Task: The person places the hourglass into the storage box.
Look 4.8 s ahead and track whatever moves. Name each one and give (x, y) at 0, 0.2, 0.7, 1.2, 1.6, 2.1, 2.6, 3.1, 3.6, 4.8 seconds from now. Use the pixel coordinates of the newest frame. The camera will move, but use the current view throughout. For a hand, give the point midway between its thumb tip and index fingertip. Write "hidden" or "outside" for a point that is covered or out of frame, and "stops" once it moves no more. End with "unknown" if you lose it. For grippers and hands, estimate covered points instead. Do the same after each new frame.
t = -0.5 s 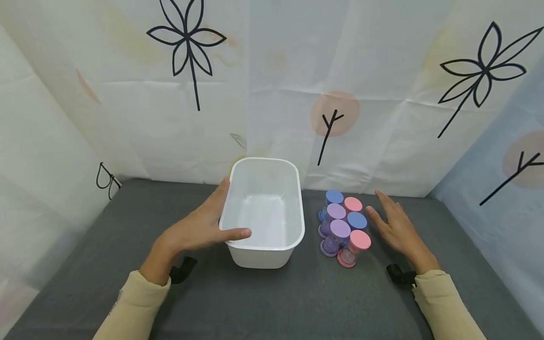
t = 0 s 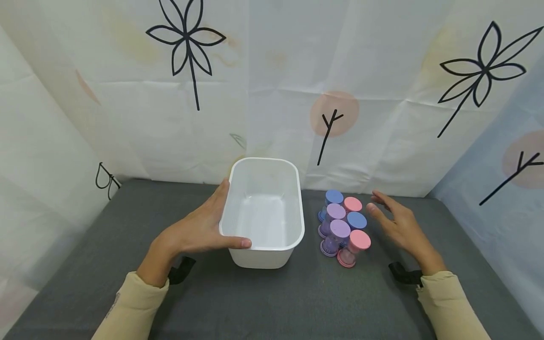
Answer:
pink hourglass: (354, 248) (354, 248) (354, 248) (354, 248) (353, 248) (352, 250) (367, 243) (347, 204) (273, 159) (254, 183)
right hand: (372, 199) (371, 204) (367, 219) (370, 235) (357, 245) (351, 248) (371, 238) (346, 197) (269, 144) (243, 174)

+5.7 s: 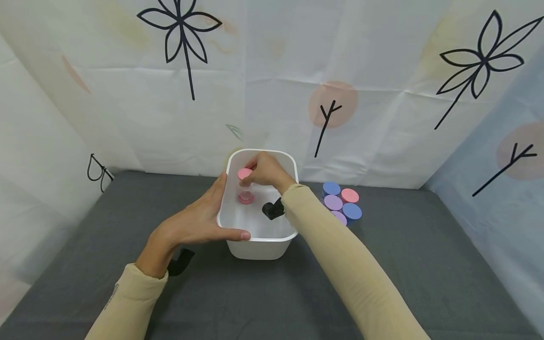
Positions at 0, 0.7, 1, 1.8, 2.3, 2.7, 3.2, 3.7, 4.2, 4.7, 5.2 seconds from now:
blue hourglass: (348, 217) (348, 217) (348, 217) (348, 217) (348, 217) (348, 217) (348, 217) (348, 217) (346, 219) (347, 220) (361, 213)
right hand: (241, 180) (241, 175) (239, 168) (264, 150) (321, 173) (351, 192) (358, 199) (356, 207) (352, 213) (347, 216) (367, 208)

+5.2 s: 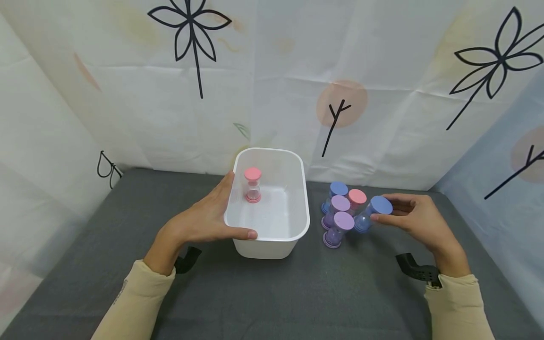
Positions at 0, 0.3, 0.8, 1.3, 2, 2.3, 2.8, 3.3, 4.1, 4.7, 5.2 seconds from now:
blue hourglass: (371, 214) (383, 205) (392, 200) (346, 183) (255, 161) (251, 168) (257, 187) (259, 199) (255, 199) stops
right hand: (375, 209) (389, 198) (398, 188) (346, 169) (246, 144) (239, 155) (241, 179) (244, 191) (249, 195) stops

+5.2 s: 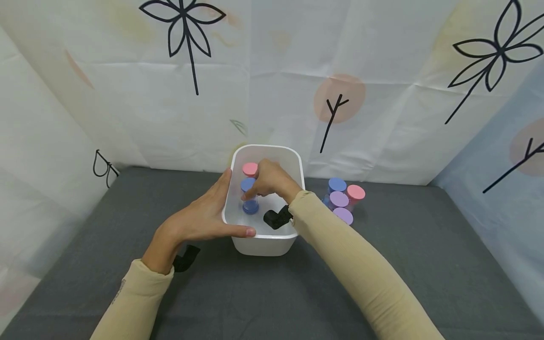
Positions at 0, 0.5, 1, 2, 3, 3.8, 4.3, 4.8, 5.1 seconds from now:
right hand: (246, 196) (244, 192) (245, 189) (281, 170) (345, 197) (343, 216) (334, 226) (335, 227) (347, 213)

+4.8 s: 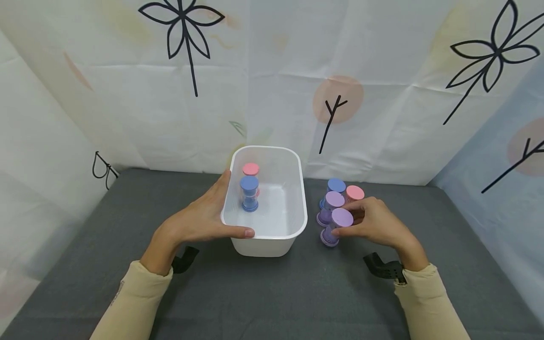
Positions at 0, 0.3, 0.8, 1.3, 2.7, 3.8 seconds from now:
purple hourglass: (336, 228) (347, 217) (352, 202) (340, 185) (278, 177) (271, 183)
right hand: (334, 228) (346, 214) (352, 193) (339, 174) (264, 172) (267, 181)

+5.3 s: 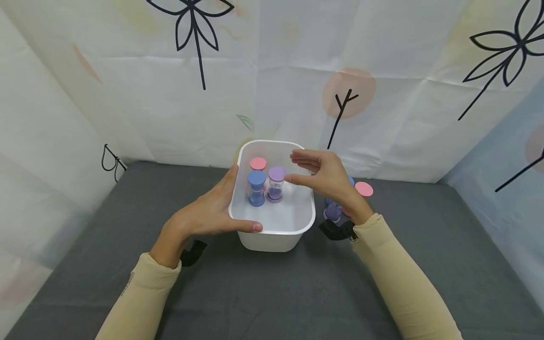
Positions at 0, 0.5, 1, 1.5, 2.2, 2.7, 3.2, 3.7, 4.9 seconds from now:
pink hourglass: (360, 195) (360, 195) (360, 195) (359, 199) (384, 172) (350, 173) (276, 192) (262, 200) (257, 205)
right hand: (288, 166) (343, 168) (363, 176) (357, 191) (390, 161) (351, 165) (270, 184) (249, 194) (251, 201)

